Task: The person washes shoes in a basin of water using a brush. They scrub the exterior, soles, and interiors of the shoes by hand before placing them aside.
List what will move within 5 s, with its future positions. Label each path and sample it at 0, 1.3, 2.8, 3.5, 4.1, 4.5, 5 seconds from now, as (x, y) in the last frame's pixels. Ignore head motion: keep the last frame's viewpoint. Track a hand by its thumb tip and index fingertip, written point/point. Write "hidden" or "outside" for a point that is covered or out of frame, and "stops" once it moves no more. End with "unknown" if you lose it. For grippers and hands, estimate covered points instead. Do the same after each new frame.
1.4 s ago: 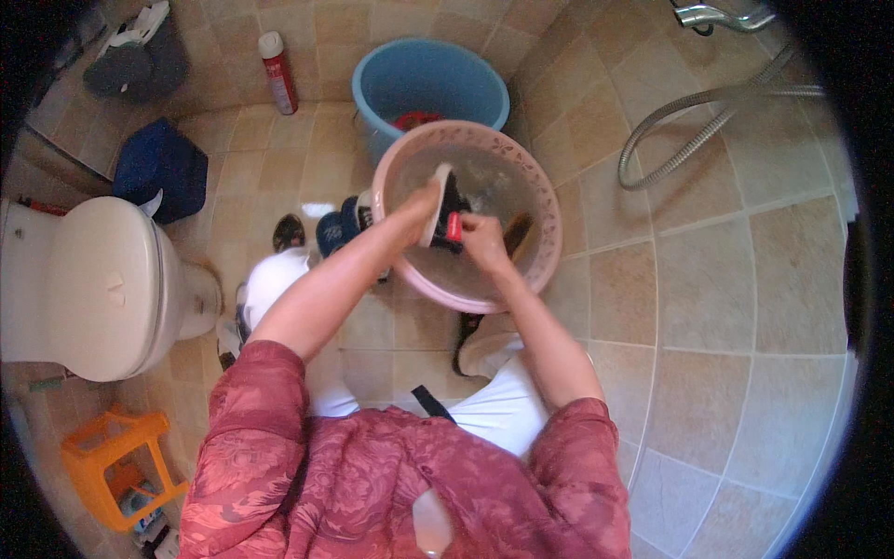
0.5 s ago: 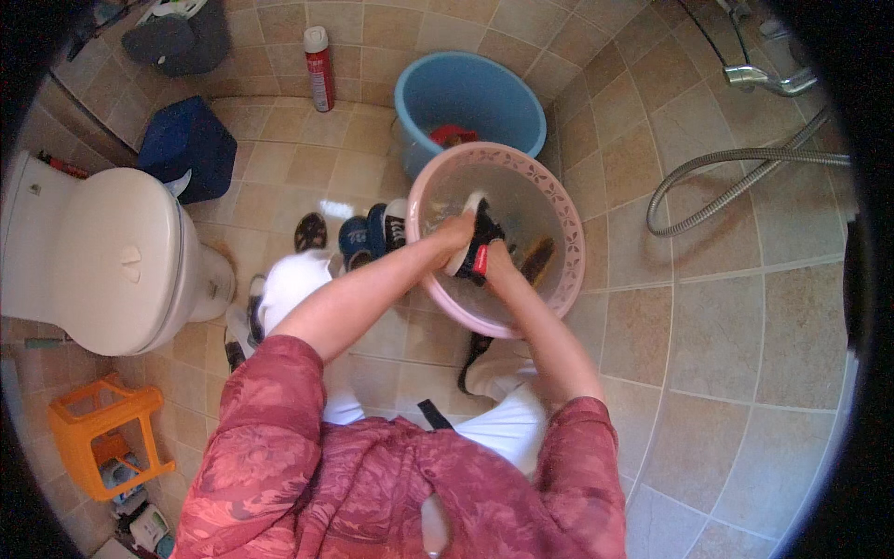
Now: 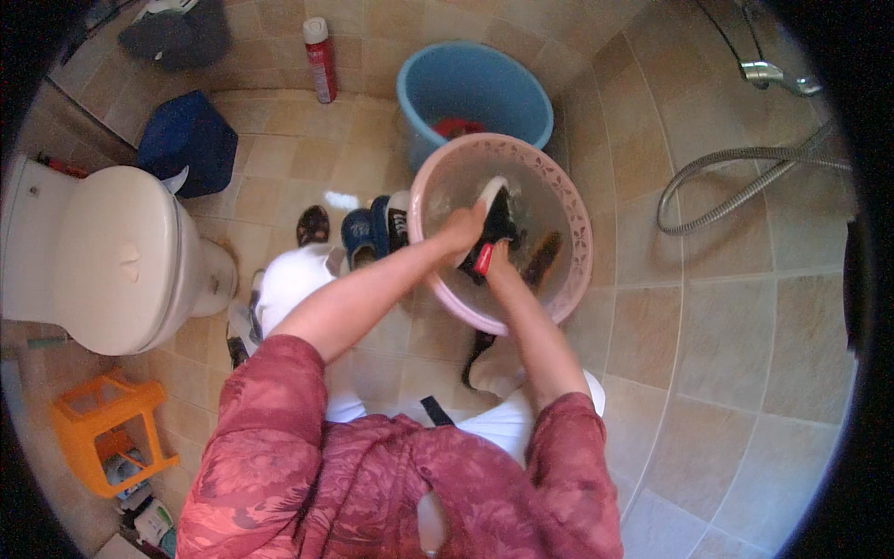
left hand: (482, 202)/(470, 220) (488, 216)/(483, 220) (485, 215)/(475, 209) (492, 214)/(474, 206) (488, 208)/(477, 203) (489, 200)/(473, 208) (476, 192)/(468, 212)
right hand: (491, 214)/(475, 211) (508, 207)/(474, 202) (488, 200)/(468, 192) (465, 209)/(459, 208) (476, 257)/(473, 258) (498, 243)/(518, 234) (497, 209)/(494, 208)

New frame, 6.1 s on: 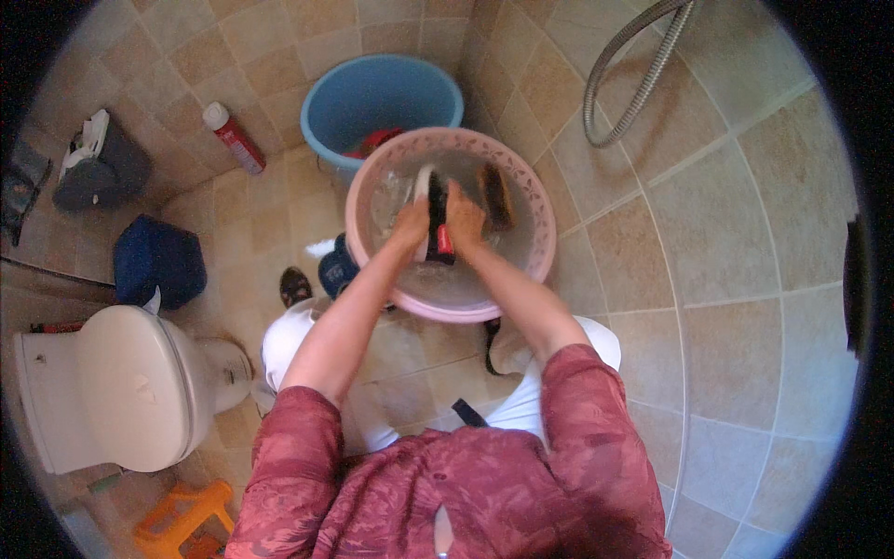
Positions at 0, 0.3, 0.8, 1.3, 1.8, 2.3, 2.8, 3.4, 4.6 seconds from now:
black sneaker with white sole and red tab: (434, 217) (444, 217) (435, 216) (433, 214) (429, 220) (441, 230) (447, 229) (455, 227) (424, 226)
left hand: (417, 194)/(421, 209) (424, 198)/(424, 212) (418, 195)/(429, 209) (436, 205)/(421, 212) (414, 197)/(421, 208) (438, 203)/(439, 201) (437, 208)/(430, 207) (441, 210)/(438, 203) (401, 200)/(410, 208)
right hand: (446, 198)/(449, 189) (446, 203)/(447, 201) (435, 224)/(440, 218) (452, 213)/(453, 202) (430, 196)/(443, 213) (432, 186)/(442, 198) (438, 171)/(444, 182) (461, 167)/(450, 176) (423, 183)/(438, 182)

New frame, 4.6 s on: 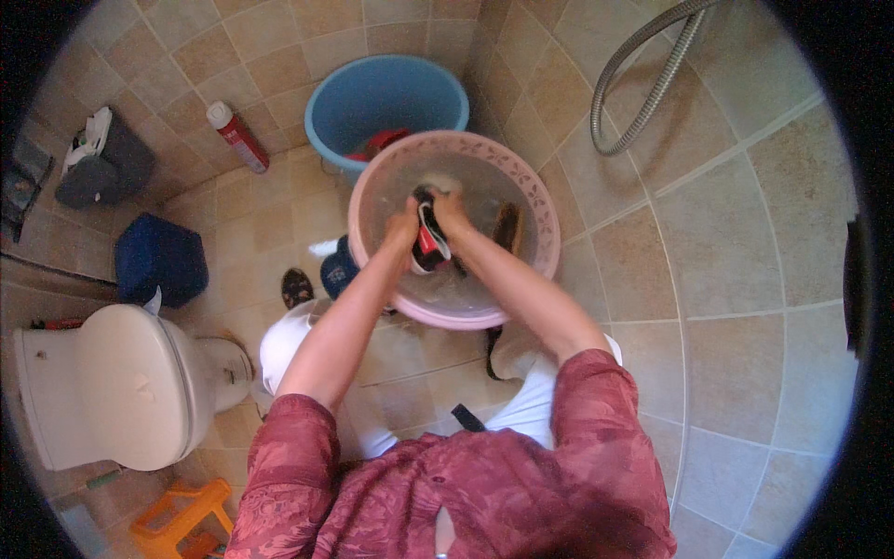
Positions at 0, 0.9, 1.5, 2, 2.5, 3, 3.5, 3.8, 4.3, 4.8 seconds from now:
black sneaker with white sole and red tab: (429, 231) (443, 230) (428, 233) (425, 210) (434, 227) (418, 215) (439, 229) (432, 246) (429, 222) (431, 228)
left hand: (407, 204)/(415, 212) (444, 225)/(432, 220) (420, 230)/(419, 225) (412, 220)/(414, 218) (423, 222)/(421, 219) (411, 224)/(413, 221) (435, 234)/(432, 229) (432, 231)/(430, 232) (427, 222)/(412, 219) (420, 199)/(429, 207)
right hand: (429, 188)/(444, 187) (468, 193)/(464, 204) (452, 196)/(456, 194) (410, 214)/(448, 202) (447, 185)/(455, 184) (418, 211)/(432, 199) (448, 229)/(457, 222) (431, 233)/(443, 235) (426, 204)/(443, 203) (445, 187)/(443, 192)

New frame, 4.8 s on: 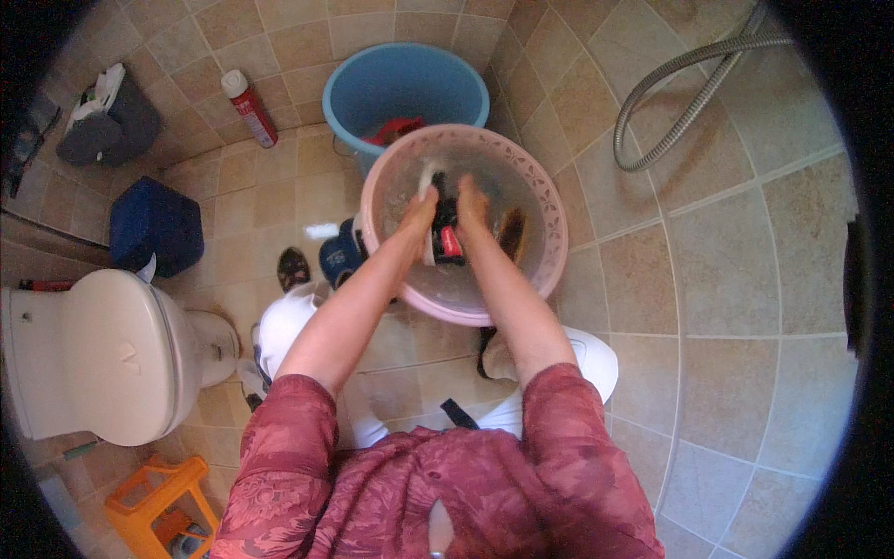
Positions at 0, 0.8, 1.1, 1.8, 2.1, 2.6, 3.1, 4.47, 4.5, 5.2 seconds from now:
black sneaker with white sole and red tab: (440, 219) (452, 216) (440, 220) (454, 214) (430, 203) (455, 197) (474, 167) (412, 199) (406, 204) (358, 291)
left hand: (433, 189)/(441, 198) (449, 187)/(452, 195) (423, 185)/(443, 201) (462, 201)/(434, 192) (453, 227)/(416, 192) (456, 214)/(434, 182) (477, 193)/(450, 157) (394, 196)/(406, 181) (387, 201)/(400, 186) (354, 299)/(359, 293)
right hand: (460, 181)/(456, 185) (477, 186)/(468, 188) (439, 187)/(444, 187) (474, 176)/(459, 183) (455, 171)/(439, 175) (479, 170)/(467, 169) (499, 184)/(457, 184) (423, 223)/(439, 194) (418, 229)/(434, 200) (377, 310)/(374, 299)

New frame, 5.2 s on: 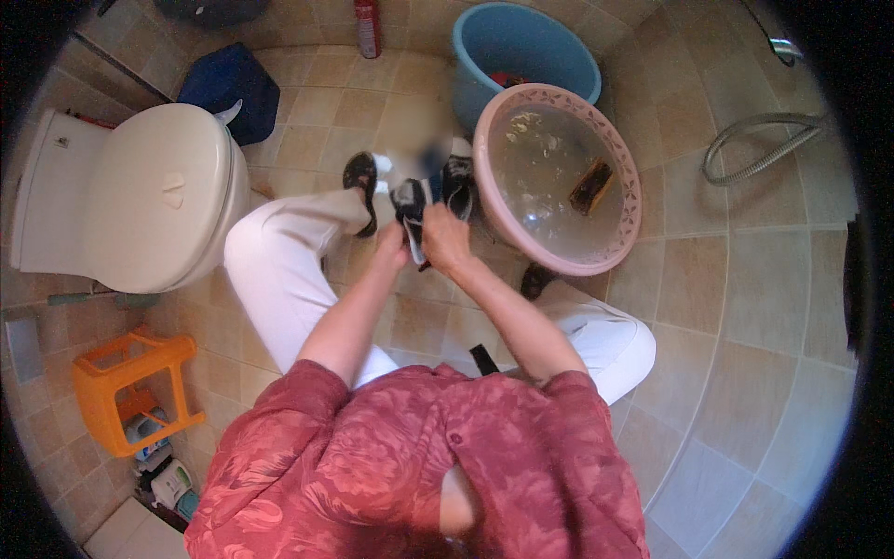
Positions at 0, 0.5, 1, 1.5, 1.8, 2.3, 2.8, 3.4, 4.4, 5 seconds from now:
black sneaker with white sole and red tab: (412, 208) (401, 194) (399, 182) stops
black and cream strap shoe: hidden hidden hidden (264, 328) (264, 328) (264, 328) (264, 328) (273, 313) (321, 295) (533, 186)
black and cream strap shoe: hidden hidden hidden (273, 302) (273, 302) (311, 277) (334, 267) (349, 270) (341, 239) (572, 134)
white socks: hidden hidden hidden (267, 314) (267, 314) (267, 314) (268, 307) (266, 306) (267, 278) (515, 88)
left hand: (403, 218)/(409, 214) (397, 202)/(402, 200) (407, 182)/(408, 180) (498, 125)/(497, 103) (344, 143)/(355, 108) (334, 323)/(315, 310) (345, 321)/(335, 302) (358, 310)/(342, 295) (347, 254)/(322, 240) (516, 123)/(494, 80)
right hand: (428, 229)/(428, 217) (420, 216)/(426, 203) (420, 223)/(422, 220) (488, 158)/(487, 136) (343, 153)/(354, 143) (332, 305)/(337, 300) (365, 289)/(359, 289) (379, 300)/(380, 294) (349, 232)/(348, 221) (554, 106)/(551, 83)

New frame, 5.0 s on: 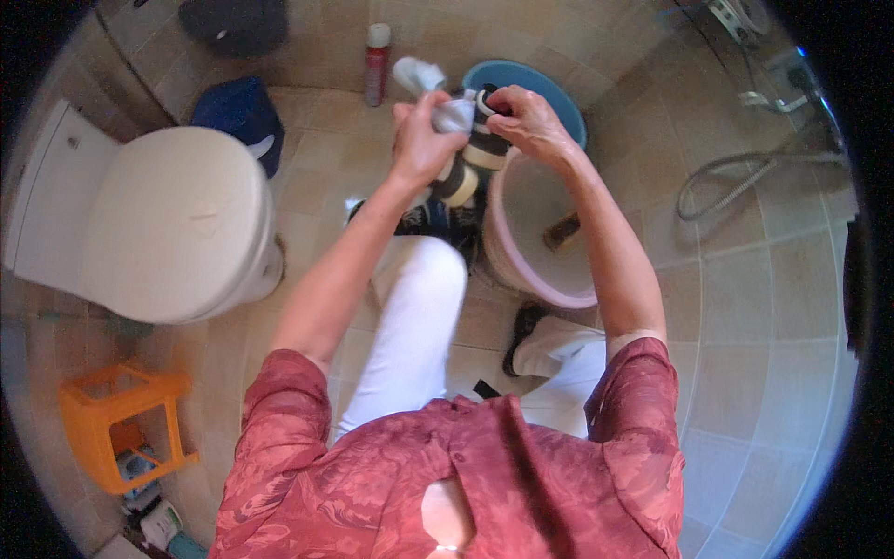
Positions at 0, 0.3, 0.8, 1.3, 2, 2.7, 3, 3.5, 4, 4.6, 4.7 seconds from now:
black and cream strap shoe: (451, 176) (464, 196) (465, 177) (463, 158) (469, 138) stops
black and cream strap shoe: (487, 136) (519, 164) (522, 171) (529, 182) (545, 177) stops
white socks: (440, 103) (487, 113) (494, 122) (506, 144) (498, 144) (498, 152) (498, 161) (491, 160) (502, 148) stops
left hand: (452, 139)/(434, 104) (502, 155)/(496, 117) (492, 182)/(496, 148) (479, 210)/(506, 172) (460, 192)/(484, 172) (476, 205)/(481, 185) (476, 213)/(467, 185) (453, 193)/(455, 183) (460, 183)/(454, 179) (471, 197)/(465, 193) (467, 199)/(465, 191)
right hand: (483, 120)/(482, 103) (547, 151)/(547, 139) (538, 182)/(540, 169) (525, 214)/(533, 206) (487, 197)/(498, 176) (477, 200)/(494, 182) (483, 191)/(488, 180) (485, 194)/(487, 185) (464, 208)/(489, 190) (476, 187)/(489, 185) (477, 185)/(490, 185)

